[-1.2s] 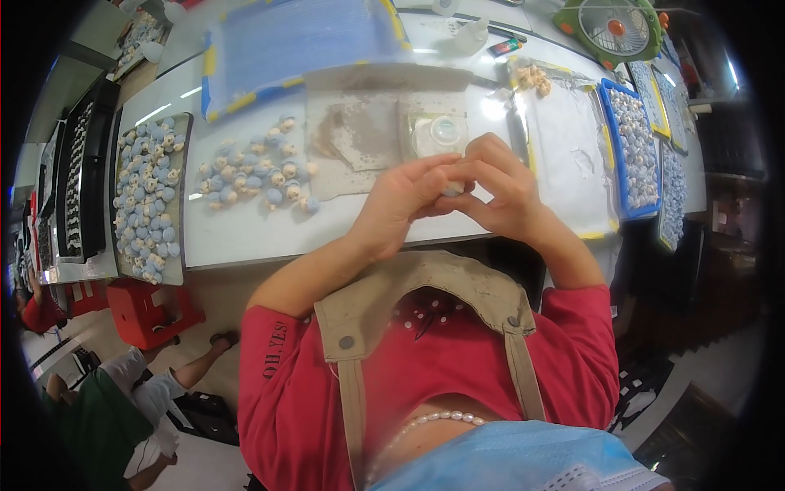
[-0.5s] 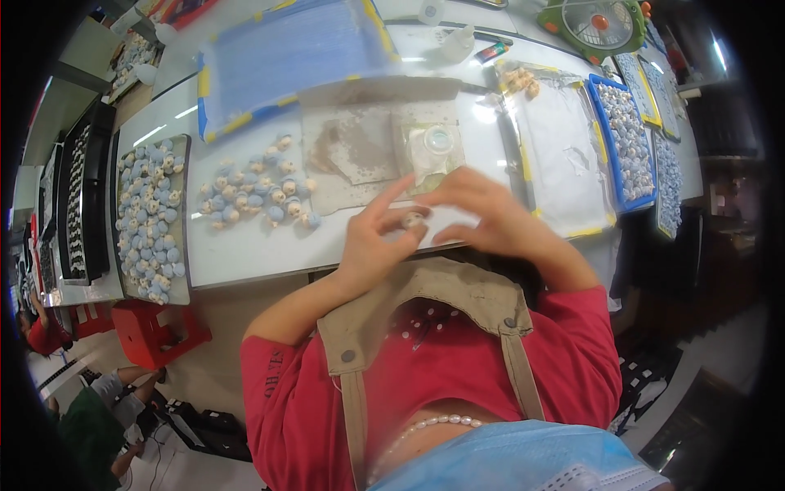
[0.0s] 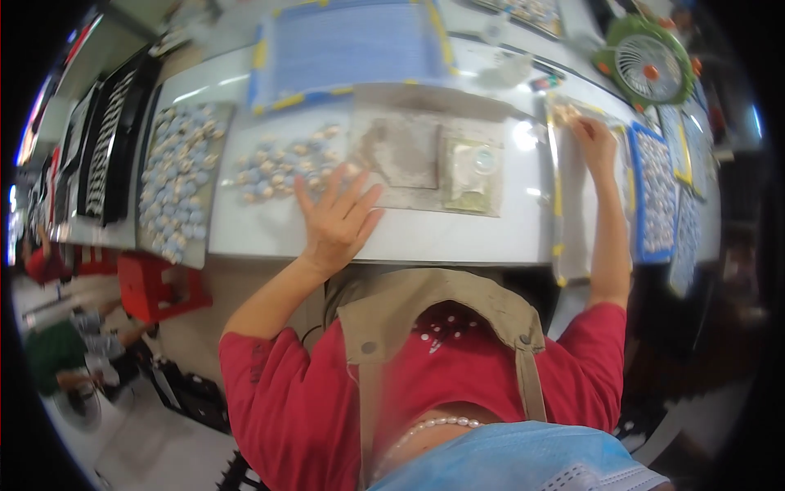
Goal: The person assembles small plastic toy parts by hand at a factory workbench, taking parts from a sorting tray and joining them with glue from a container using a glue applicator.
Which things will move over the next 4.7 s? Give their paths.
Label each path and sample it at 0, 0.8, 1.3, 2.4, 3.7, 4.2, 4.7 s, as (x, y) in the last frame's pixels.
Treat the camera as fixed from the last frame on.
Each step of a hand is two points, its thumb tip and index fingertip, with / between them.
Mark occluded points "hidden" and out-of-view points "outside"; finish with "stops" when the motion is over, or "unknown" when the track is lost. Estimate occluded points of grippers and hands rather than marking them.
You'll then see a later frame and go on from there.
small blue and cream toy figurine: (352, 172) (367, 199) stops
cream round toy head: hidden (543, 162) (490, 161) (487, 190) hidden (470, 221) (451, 215)
small light blue toy body: hidden hidden (444, 226) (467, 194) hidden (473, 229) (466, 235)
left hand: (367, 206)/(371, 186) (308, 89)/(310, 78) (442, 229)/(453, 212) (454, 193)/(465, 178) (474, 214)/(479, 187) (467, 218)/(478, 189) (456, 226)/(468, 190)
right hand: (577, 126)/(578, 122) (545, 168)/(541, 150) (503, 169)/(500, 152) (497, 198)/(500, 178) (471, 226)/(474, 209) (465, 236)/(472, 213) (452, 241)/(465, 226)

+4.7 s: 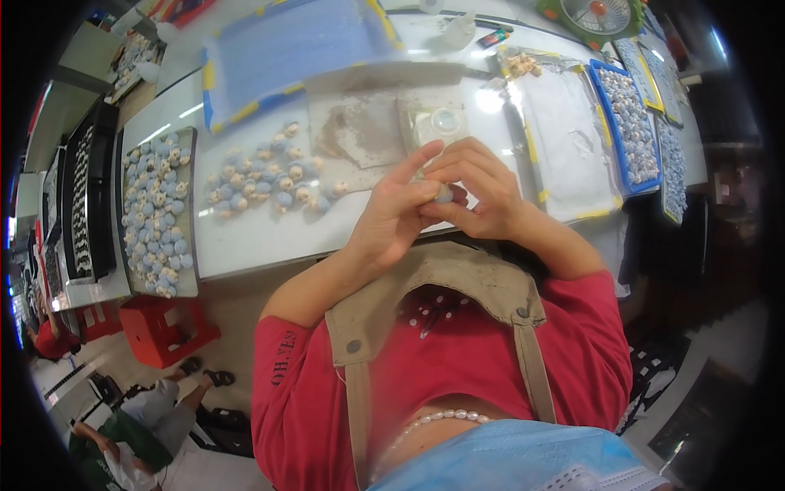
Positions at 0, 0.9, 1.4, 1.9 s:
cream round toy head: (425, 177) (389, 176) (338, 196) (338, 196)
small light blue toy body: (444, 194) (377, 177) (331, 201) (331, 201)
left hand: (431, 185)/(438, 150) (393, 187)/(382, 155) (320, 199)/(316, 182) (316, 200)/(310, 183)
right hand: (431, 202)/(440, 183) (527, 80)/(533, 62) (514, 74)/(517, 65) (522, 83)/(527, 77)

